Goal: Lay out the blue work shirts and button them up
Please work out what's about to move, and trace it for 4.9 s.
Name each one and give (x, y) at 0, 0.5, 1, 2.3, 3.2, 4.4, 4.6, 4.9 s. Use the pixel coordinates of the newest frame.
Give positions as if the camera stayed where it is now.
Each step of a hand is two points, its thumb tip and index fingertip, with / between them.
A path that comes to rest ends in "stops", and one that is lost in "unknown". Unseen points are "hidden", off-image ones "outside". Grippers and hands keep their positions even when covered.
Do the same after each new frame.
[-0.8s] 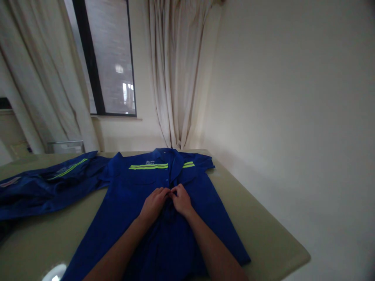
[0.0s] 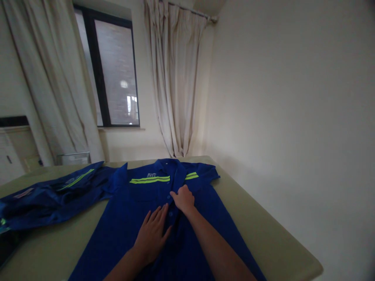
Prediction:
left hand: (169, 225)/(169, 206) (169, 200)/(170, 200) (170, 200)/(171, 202) (169, 199)/(171, 200) (169, 202)/(171, 202) (169, 199)/(173, 199) (170, 200)/(172, 199) (171, 197)/(171, 198)
right hand: (173, 193)/(175, 195) (174, 195)/(176, 196) (174, 196)/(172, 194) (174, 202)/(173, 197) stops

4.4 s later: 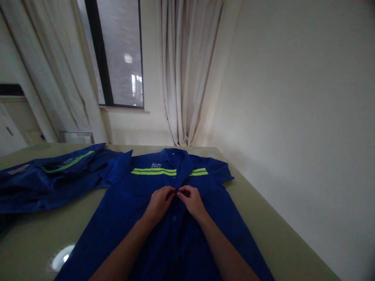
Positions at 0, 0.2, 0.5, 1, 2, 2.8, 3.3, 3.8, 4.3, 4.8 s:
bright blue work shirt with yellow stripes: (174, 215) (174, 215) (174, 215) (173, 216) (174, 221) (177, 230) stops
left hand: (173, 193)/(177, 193) (173, 194)/(177, 193) (176, 192)/(176, 193) (175, 192)/(175, 191) (172, 200)/(173, 189) (173, 185)/(175, 186) stops
right hand: (178, 193)/(177, 192) (178, 194)/(176, 193) (179, 195)/(176, 194) (177, 194)/(177, 193) (175, 187)/(179, 191) (179, 186)/(178, 185) (179, 189)/(176, 188) (180, 185)/(176, 191) (178, 187)/(176, 186) (178, 188)/(178, 188)

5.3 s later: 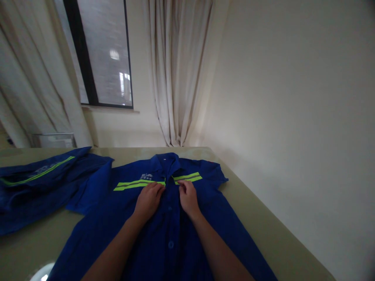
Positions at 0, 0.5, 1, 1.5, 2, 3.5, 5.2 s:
bright blue work shirt with yellow stripes: (171, 238) (173, 255) (165, 256) stops
left hand: (164, 188)/(166, 190) (157, 203)/(160, 189) (154, 187)/(157, 182) (160, 182)/(165, 178) (164, 180)/(164, 180) (166, 179)/(166, 181) unknown
right hand: (178, 187)/(174, 183) (170, 196)/(170, 189) (173, 185)/(173, 174) (173, 181)/(172, 178) (170, 178)/(169, 177) (168, 180)/(165, 179) (173, 180)/(170, 179)

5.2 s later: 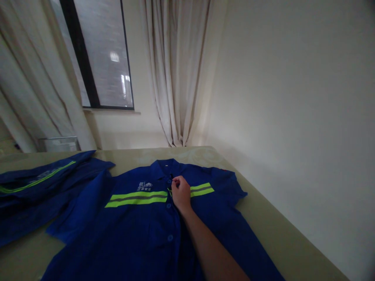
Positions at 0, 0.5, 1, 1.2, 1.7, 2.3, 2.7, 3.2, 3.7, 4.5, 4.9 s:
bright blue work shirt with yellow stripes: (169, 261) (170, 260) (169, 261) (169, 260) (165, 247) (174, 225) (169, 236) (178, 271) (172, 250) (174, 244) (176, 243)
right hand: (175, 182)/(172, 181) (175, 182)/(173, 181) (177, 180)/(172, 176) (176, 180)/(171, 175) (173, 210)/(173, 195) (182, 201)/(178, 188) outside/(192, 264) (189, 239)/(190, 210) (157, 211)/(165, 192) unknown

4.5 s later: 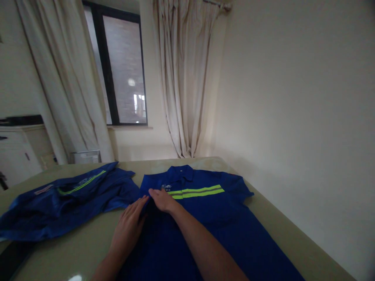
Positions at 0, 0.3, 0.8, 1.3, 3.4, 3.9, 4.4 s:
bright blue work shirt with yellow stripes: (190, 242) (191, 243) (189, 244) (193, 244) hidden hidden (183, 210)
left hand: (135, 218)/(146, 201) (133, 224)/(147, 207) (163, 216)/(158, 208) (200, 215)/(195, 201) unknown

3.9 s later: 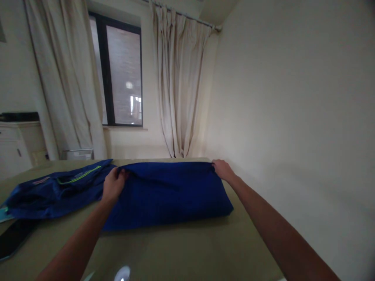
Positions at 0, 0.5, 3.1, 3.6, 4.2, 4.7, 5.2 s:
bright blue work shirt with yellow stripes: hidden (167, 187) (204, 165) stops
darker blue work shirt with round logo: (63, 192) (63, 192) (152, 233) (156, 218) (182, 190) (165, 198) (171, 233)

